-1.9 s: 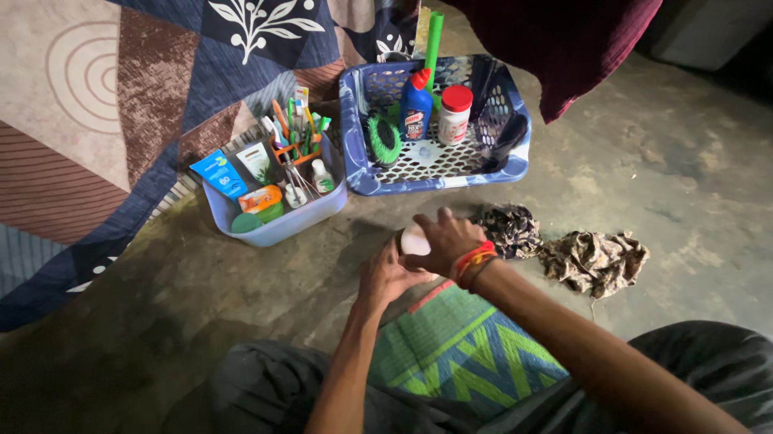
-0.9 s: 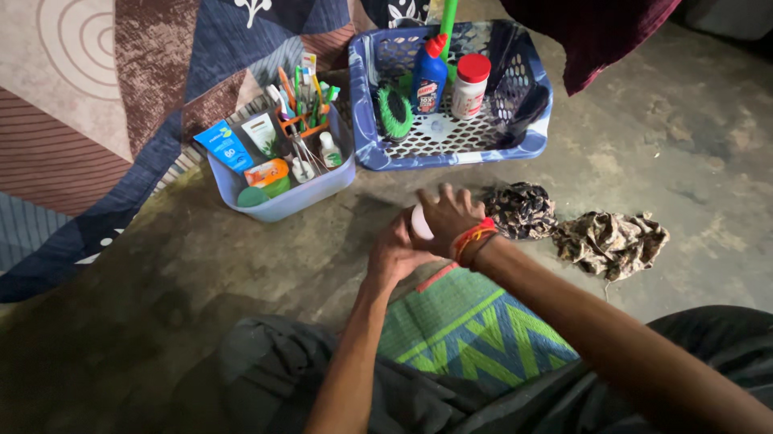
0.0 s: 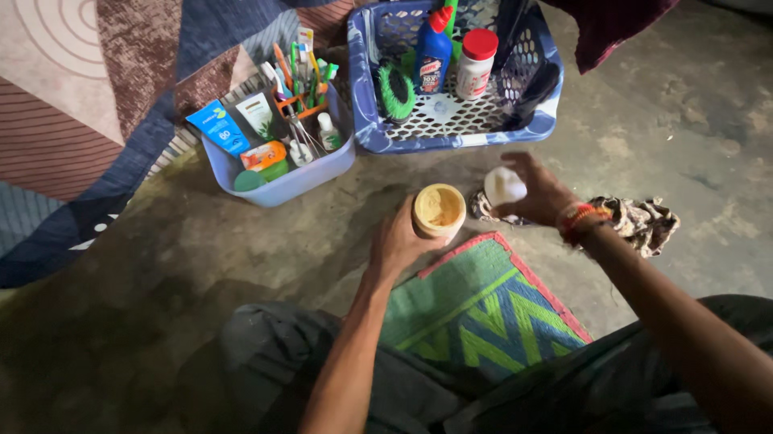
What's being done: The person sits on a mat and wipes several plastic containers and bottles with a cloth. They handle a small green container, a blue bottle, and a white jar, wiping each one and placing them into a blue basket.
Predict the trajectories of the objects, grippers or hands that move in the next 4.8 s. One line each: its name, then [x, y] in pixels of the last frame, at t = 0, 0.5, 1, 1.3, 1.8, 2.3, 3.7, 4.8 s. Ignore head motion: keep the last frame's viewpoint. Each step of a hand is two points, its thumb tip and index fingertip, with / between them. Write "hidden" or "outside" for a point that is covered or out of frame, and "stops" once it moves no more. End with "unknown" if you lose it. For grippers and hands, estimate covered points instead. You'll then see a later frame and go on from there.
white scrub jar: [438, 215] [437, 212] [429, 224] [430, 222] [431, 221] [426, 224] [449, 173] [540, 182]
white round jar lid: [505, 187] [472, 209] [432, 208] [431, 205] [432, 205] [428, 206] [413, 166] [511, 154]
black and beige patterned cloth: [489, 207] [489, 207] [489, 207] [489, 207] [489, 207] [489, 207] [467, 214] [543, 182]
left hand: [447, 238]/[425, 197] [449, 233]/[427, 189] [447, 236]/[431, 200] [448, 240]/[423, 195] [444, 237]/[425, 197] [443, 238]/[421, 197] [427, 154]/[412, 146] [572, 150]/[544, 102]
right hand: [493, 213]/[504, 156] [465, 241]/[468, 183] [438, 230]/[417, 188] [416, 205]/[452, 202] [404, 197]/[411, 160] [438, 231]/[405, 197] [477, 157]/[467, 166] [561, 116]/[520, 132]

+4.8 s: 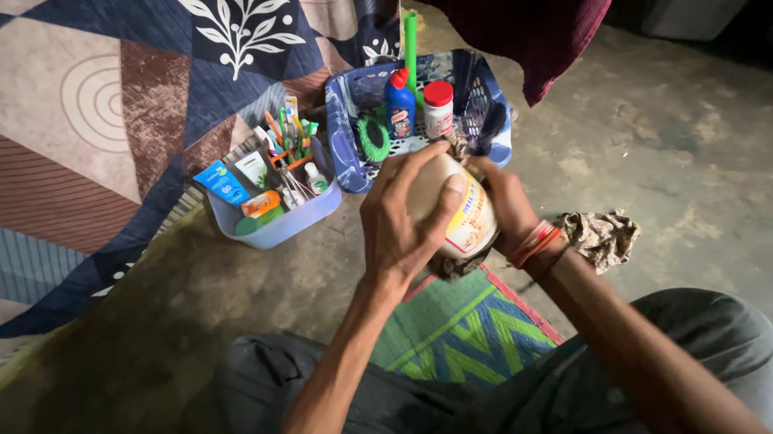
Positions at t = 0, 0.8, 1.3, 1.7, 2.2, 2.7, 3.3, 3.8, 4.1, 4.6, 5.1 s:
white scrub jar: [459, 211] [457, 224] [444, 208] [468, 178] [451, 184] [462, 193] [421, 125] [415, 152] [413, 159] [409, 156] [406, 154]
white round jar lid: [432, 190] [435, 190] [418, 193] [437, 144] [445, 169] [464, 166] [420, 103] [414, 141] [411, 148] [408, 145] [404, 143]
black and beige patterned cloth: [469, 211] [468, 152] [477, 162] [389, 220] [475, 143] [478, 117] [465, 259] stops
left hand: [455, 183]/[438, 150] [445, 186]/[438, 163] [437, 169]/[429, 162] [439, 162]/[402, 132] [477, 205]/[422, 131] [493, 198]/[426, 135] [446, 118]/[397, 83] [432, 153]/[396, 124] [426, 163]/[398, 129] [406, 168]/[401, 144] [399, 185]/[392, 144]
right hand: [476, 156]/[449, 172] [477, 161]/[451, 167] [488, 180]/[479, 149] [493, 157]/[452, 144] [490, 151]/[481, 115] [501, 130]/[463, 137] [462, 100]/[446, 119] [442, 140]/[431, 146] [437, 146]/[429, 153] [427, 152]/[425, 145] [424, 161]/[423, 143]

